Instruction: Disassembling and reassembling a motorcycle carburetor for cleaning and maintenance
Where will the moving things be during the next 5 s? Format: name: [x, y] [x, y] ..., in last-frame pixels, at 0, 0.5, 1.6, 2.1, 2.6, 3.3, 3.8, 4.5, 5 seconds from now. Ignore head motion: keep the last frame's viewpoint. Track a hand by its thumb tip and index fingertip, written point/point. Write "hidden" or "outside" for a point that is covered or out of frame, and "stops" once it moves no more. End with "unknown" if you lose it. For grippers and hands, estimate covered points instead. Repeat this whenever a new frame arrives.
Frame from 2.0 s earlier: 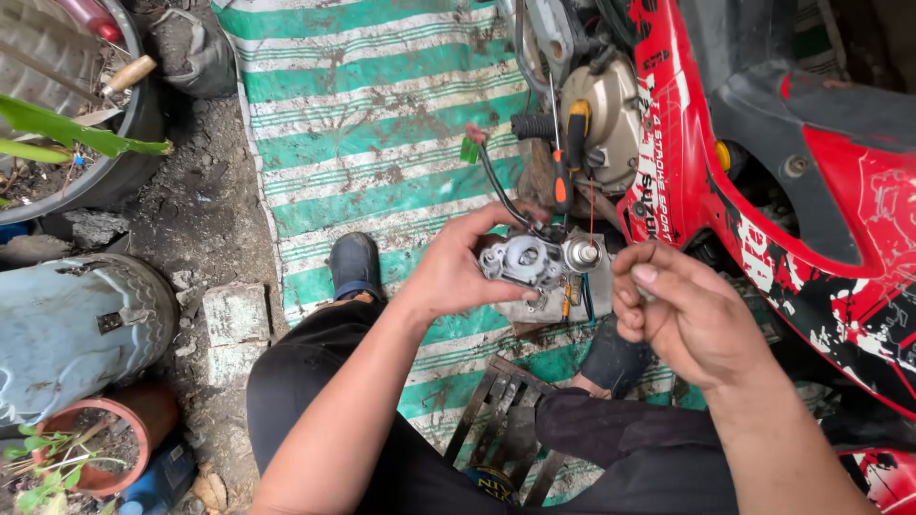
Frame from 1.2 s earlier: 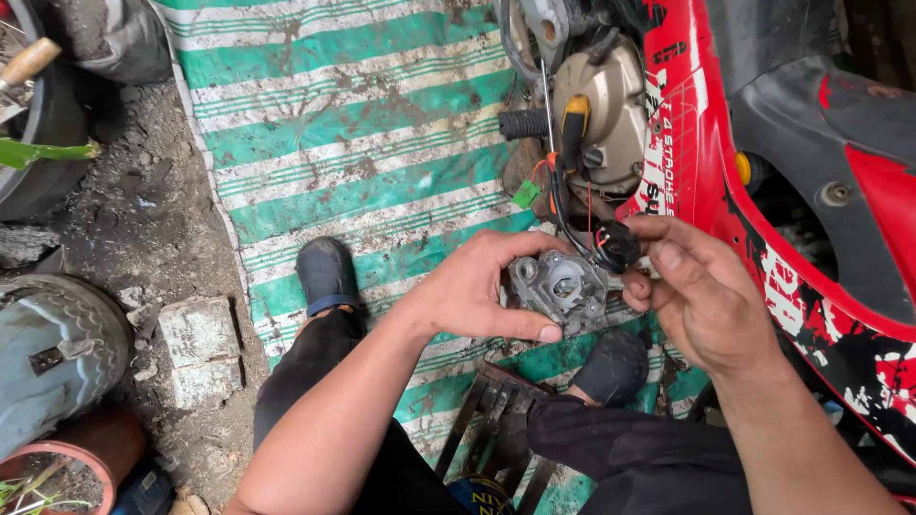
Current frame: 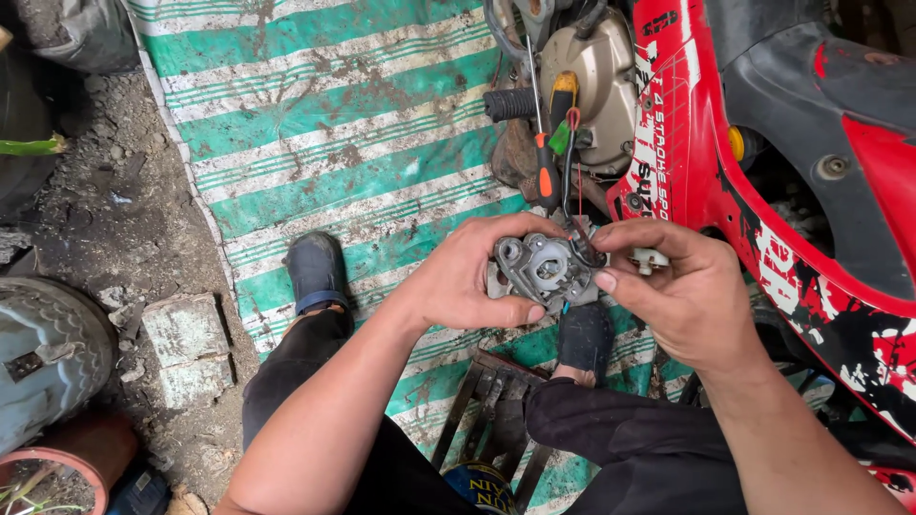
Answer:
gray cast metal housing: [544, 267] [541, 268] [543, 276] [543, 275] [542, 298] [553, 288] [545, 276] [546, 280] [556, 280]
round black contact plate with cable: [588, 252] [588, 259] [593, 265] [586, 256] [579, 305] [581, 299] [573, 282] stops
small white plastic rotor with copper contacts: [648, 259] hidden [685, 280] [685, 290] [685, 300] [652, 287] [644, 281] [638, 285] [636, 289]
left hand: [532, 317]/[559, 245] [525, 320]/[556, 245] [537, 327]/[560, 241] [543, 320]/[555, 237] [534, 351]/[569, 278] [545, 340]/[569, 254] [546, 323]/[558, 244] [545, 324]/[566, 252] [548, 295]/[573, 258]
right hand: [609, 284]/[608, 251] [605, 294]/[600, 278] [646, 298]/[637, 286] unknown

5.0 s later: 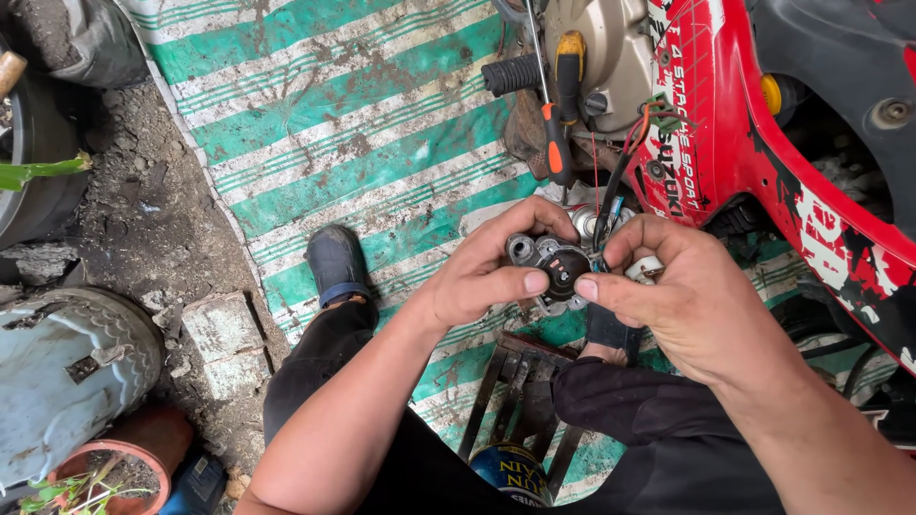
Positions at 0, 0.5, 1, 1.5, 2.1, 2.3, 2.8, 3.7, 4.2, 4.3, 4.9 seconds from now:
gray cast metal housing: [547, 267] [541, 266] [537, 264] [531, 262] [531, 260] [527, 258] [532, 259] [533, 257] [536, 275] stops
round black contact plate with cable: [564, 270] [565, 271] [565, 277] [555, 271] [553, 264] [541, 256] [550, 262] [551, 254] [548, 275] [547, 281] [549, 268]
small white plastic rotor with copper contacts: [644, 267] [635, 267] [635, 265] [627, 269] [608, 261] [601, 251] hidden hidden [606, 268] [604, 269] hidden
left hand: [537, 285]/[567, 240] [538, 291]/[564, 243] [537, 305]/[559, 243] [541, 310]/[555, 241] [539, 289]/[551, 239] [530, 281]/[543, 231] [545, 291]/[543, 234] [536, 265]/[548, 227] [516, 287]/[552, 247] [515, 289]/[544, 253] [527, 281]/[542, 241]
right hand: [595, 290]/[614, 270] [597, 290]/[606, 269] [597, 284]/[608, 268] [585, 280]/[600, 277] [582, 277]/[582, 263] [594, 275]/[576, 240] [579, 276]/[571, 246] [578, 259]/[573, 244] [569, 285]/[572, 259] [575, 289]/[575, 262] [576, 273]/[573, 249]

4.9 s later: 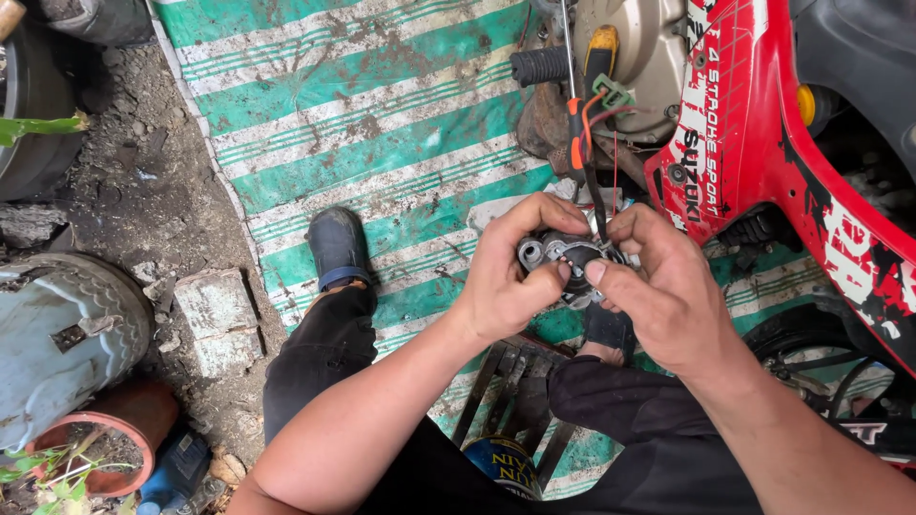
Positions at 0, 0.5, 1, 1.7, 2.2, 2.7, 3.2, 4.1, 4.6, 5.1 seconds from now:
gray cast metal housing: [561, 265] [553, 253] [540, 230] [542, 234] [547, 242] [559, 255] [565, 271] [567, 260] [566, 276] [544, 291]
round black contact plate with cable: [578, 265] [570, 251] [553, 230] [556, 237] [560, 244] [572, 255] [581, 272] [587, 263] [590, 263] [578, 286]
small white plastic rotor with copper contacts: hidden hidden [652, 255] [627, 253] [613, 266] [607, 265] [599, 275] [604, 256] [602, 258] [562, 291]
left hand: [557, 276]/[576, 236] [552, 254]/[568, 224] [533, 233]/[556, 208] [533, 241]/[561, 214] [539, 248]/[567, 220] [557, 257]/[573, 229] [560, 266]/[576, 248] [571, 258]/[579, 235] [575, 222]/[578, 234] [560, 240]/[574, 250]
right hand: [604, 272]/[602, 247] [609, 256]/[597, 241] [675, 268]/[623, 225] [649, 285]/[635, 228] [624, 312]/[626, 243] [638, 291]/[622, 251] [636, 284]/[612, 263] [611, 291]/[630, 245] [617, 294]/[627, 244] [574, 325]/[573, 288]

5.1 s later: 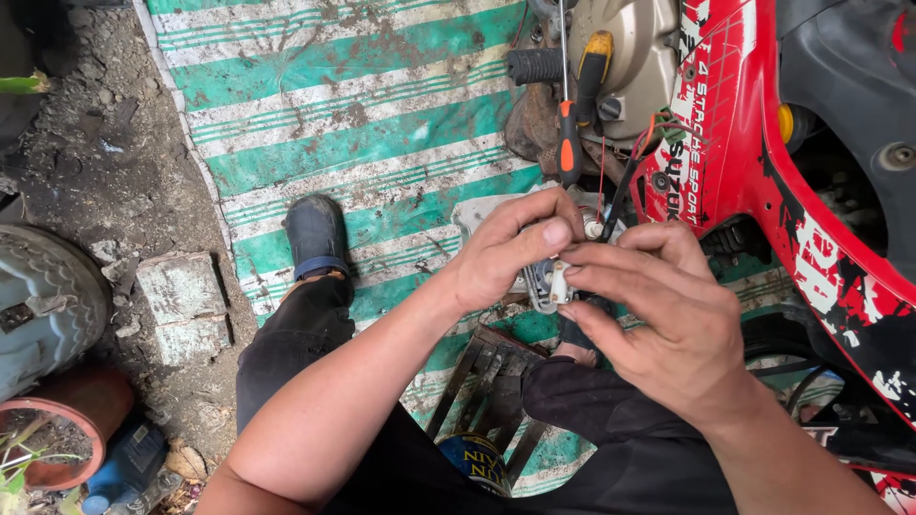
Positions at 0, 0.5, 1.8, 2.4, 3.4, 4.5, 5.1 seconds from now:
gray cast metal housing: [542, 280] [540, 264] [549, 266] [543, 260] [563, 222] [556, 210] [569, 219]
round black contact plate with cable: [575, 278] [551, 260] [555, 270] [546, 265] [575, 238] [562, 223] [573, 236]
small white plastic rotor with copper contacts: [560, 282] [647, 265] hidden hidden hidden [662, 271] [619, 265]
left hand: [563, 230]/[572, 242] [520, 178]/[563, 220] [528, 203]/[561, 215] [523, 182]/[555, 215] [557, 259]/[573, 188] [545, 237]/[540, 191] [555, 249]/[551, 201]
right hand: [569, 315]/[572, 279] [648, 296]/[643, 245] [571, 288]/[575, 240] [568, 284]/[568, 236] [592, 254]/[591, 237] [677, 311]/[636, 250] [626, 297]/[637, 257]

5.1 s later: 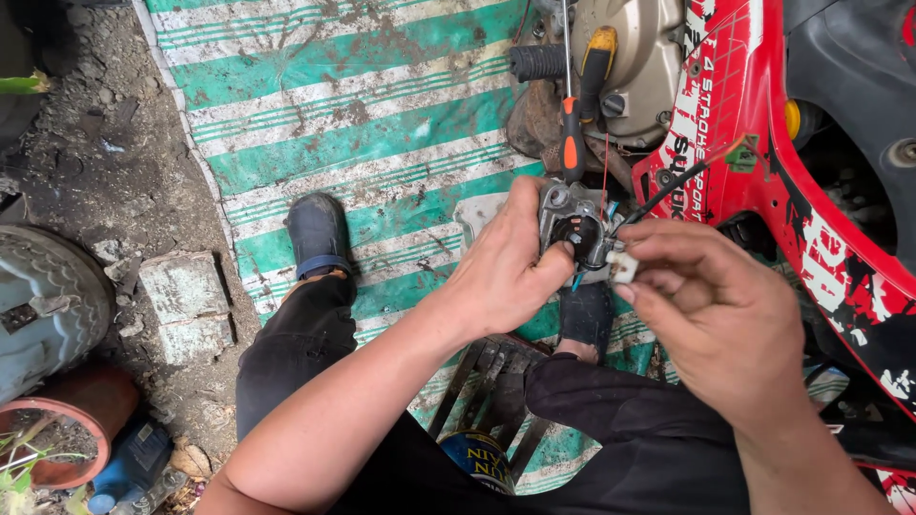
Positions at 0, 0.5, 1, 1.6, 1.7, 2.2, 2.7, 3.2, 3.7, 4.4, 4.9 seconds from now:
gray cast metal housing: [571, 220] [579, 226] [587, 230] [587, 237] [588, 238] [569, 237] [565, 241] [568, 244] [569, 241] [568, 240] [576, 238]
round black contact plate with cable: [575, 237] [582, 245] [586, 246] [589, 251] [589, 254] [572, 253] [563, 259] [567, 262] [571, 260] [570, 256] [579, 254]
small white plastic rotor with copper contacts: [621, 266] [595, 268] [595, 263] [640, 262] [618, 266] [577, 275] [569, 281] [570, 282] [573, 278] [572, 273] [583, 272]
left hand: [558, 250]/[553, 201] [561, 261]/[564, 203] [563, 263]/[573, 204] [567, 260]/[566, 200] [564, 260]/[574, 201] [549, 263]/[581, 200] [548, 272]/[585, 201] [554, 269]/[592, 201] [554, 267]/[590, 199] [545, 272]/[595, 197] [569, 268]/[596, 200]
right hand: [628, 298]/[640, 258] [595, 290]/[617, 250] [583, 286]/[605, 240] [658, 281]/[665, 243] [645, 280]/[649, 247] [606, 289]/[609, 268] [600, 295]/[597, 273] [596, 293]/[598, 272] [591, 299]/[601, 276] [581, 295]/[603, 265] [589, 293]/[610, 266]

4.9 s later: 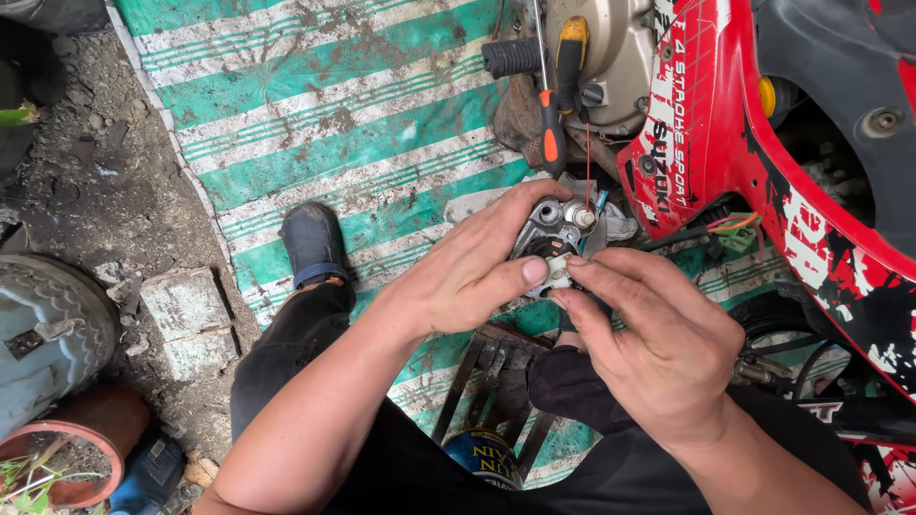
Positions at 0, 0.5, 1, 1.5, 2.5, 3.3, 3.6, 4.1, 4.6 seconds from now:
small white plastic rotor with copper contacts: [555, 270] [554, 268] [553, 259] [556, 261] [554, 259] [562, 257] stops
left hand: [537, 269]/[563, 197] [540, 276]/[559, 193] [534, 276]/[540, 194] [536, 276]/[540, 198] [540, 274]/[541, 199] [537, 273]/[542, 207] [536, 271]/[540, 202] [528, 256]/[543, 208] [542, 258]/[538, 216]
right hand: [565, 292]/[581, 263] [564, 292]/[578, 261] [592, 284]/[607, 265] [584, 260]/[571, 219] [580, 262]/[571, 224] [592, 259]/[574, 219] [580, 257]/[573, 219] [586, 252]/[572, 216] [585, 279]/[562, 217]

